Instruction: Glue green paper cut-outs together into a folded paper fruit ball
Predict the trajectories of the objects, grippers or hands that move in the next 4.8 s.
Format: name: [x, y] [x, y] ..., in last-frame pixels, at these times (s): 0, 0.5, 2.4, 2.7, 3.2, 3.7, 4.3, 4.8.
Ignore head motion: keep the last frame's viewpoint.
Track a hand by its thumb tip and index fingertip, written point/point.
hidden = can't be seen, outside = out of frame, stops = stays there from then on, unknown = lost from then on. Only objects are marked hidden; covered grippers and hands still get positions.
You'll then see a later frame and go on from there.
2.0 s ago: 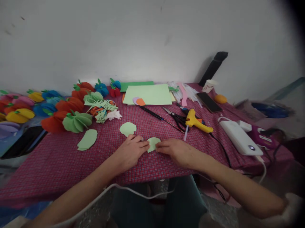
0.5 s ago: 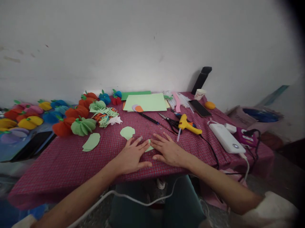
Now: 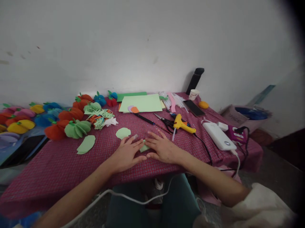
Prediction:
yellow hot glue gun: [181, 124] [181, 124] [177, 130] [175, 130] [178, 130] [177, 132] [179, 132] [179, 134]
left hand: [145, 160]/[147, 145] [145, 160]/[146, 145] [143, 156]/[146, 144] [153, 162]/[155, 144] unknown
right hand: [148, 157]/[144, 144] [148, 155]/[144, 144] [176, 140]/[174, 140] [175, 139]/[170, 140] [177, 140]/[174, 141] [177, 141]/[173, 141] [177, 141]/[173, 141] [179, 143]/[174, 144]

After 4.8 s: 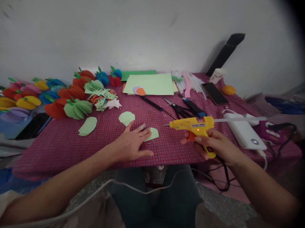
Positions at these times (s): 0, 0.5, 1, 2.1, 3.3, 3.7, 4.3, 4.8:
yellow hot glue gun: [197, 127] [199, 126] [197, 129] [194, 128] [191, 126] [194, 128] [193, 127] [171, 122]
left hand: [153, 153]/[154, 134] [147, 159]/[152, 133] [144, 164]/[150, 138] [159, 163]/[163, 134] [147, 157]/[149, 132] [157, 155]/[159, 130] [156, 152]/[159, 128] [151, 156]/[155, 144]
right hand: [193, 138]/[187, 137] [195, 138]/[189, 137] [193, 141]/[186, 140] [190, 139]/[184, 139] [187, 138]/[182, 138] [190, 139]/[184, 140] [188, 137]/[182, 137] [167, 132]/[166, 136]

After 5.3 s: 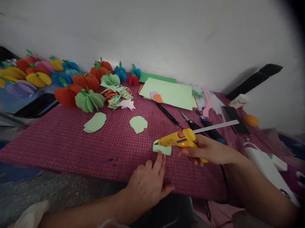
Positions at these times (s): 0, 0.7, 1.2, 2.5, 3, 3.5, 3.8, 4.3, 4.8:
left hand: [171, 186]/[164, 157] [174, 193]/[166, 159] [174, 193]/[166, 159] [174, 192]/[166, 158] stops

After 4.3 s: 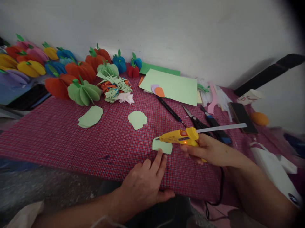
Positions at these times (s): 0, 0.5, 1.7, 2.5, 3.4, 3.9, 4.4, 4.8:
yellow hot glue gun: [183, 137] [186, 137] [188, 137] [189, 137] [192, 137] [197, 140] [204, 145] [202, 148]
left hand: [172, 192]/[166, 157] [172, 191]/[168, 156] [170, 186]/[163, 153] stops
right hand: [181, 149]/[184, 153] [184, 148]/[187, 152] [187, 148]/[186, 150] [188, 147]/[189, 151] [191, 147]/[191, 151] [197, 151]/[202, 157] [204, 158]/[213, 165] [202, 159]/[212, 168]

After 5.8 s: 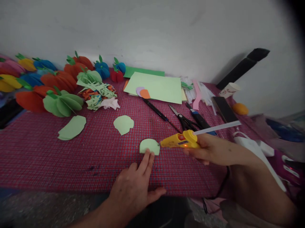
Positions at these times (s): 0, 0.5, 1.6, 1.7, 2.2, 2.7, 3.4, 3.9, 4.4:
yellow hot glue gun: [183, 141] [179, 137] [185, 149] [187, 146] [184, 147] [184, 142] [177, 136] [169, 137] [165, 142]
right hand: [184, 153]/[193, 158] [180, 148]/[184, 152] [187, 163]/[199, 168] [188, 160]/[200, 166] [187, 160]/[199, 166] [185, 153]/[192, 159] [176, 146]/[175, 148] [169, 148]/[168, 148] [165, 156]/[167, 155]

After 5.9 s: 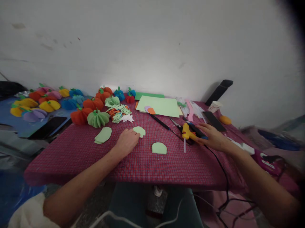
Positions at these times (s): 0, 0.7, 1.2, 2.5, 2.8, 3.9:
single light green paper cut-out: [139, 131] [159, 137] [160, 141] [160, 147] stops
left hand: [137, 137]/[136, 140] [152, 138]/[150, 130] [157, 142]/[153, 150] [155, 147]/[152, 134] stops
right hand: [195, 138]/[193, 128] [160, 140]/[160, 143] [165, 140]/[167, 145] [164, 143]/[165, 146] [164, 143]/[164, 147] [164, 146]/[164, 147]

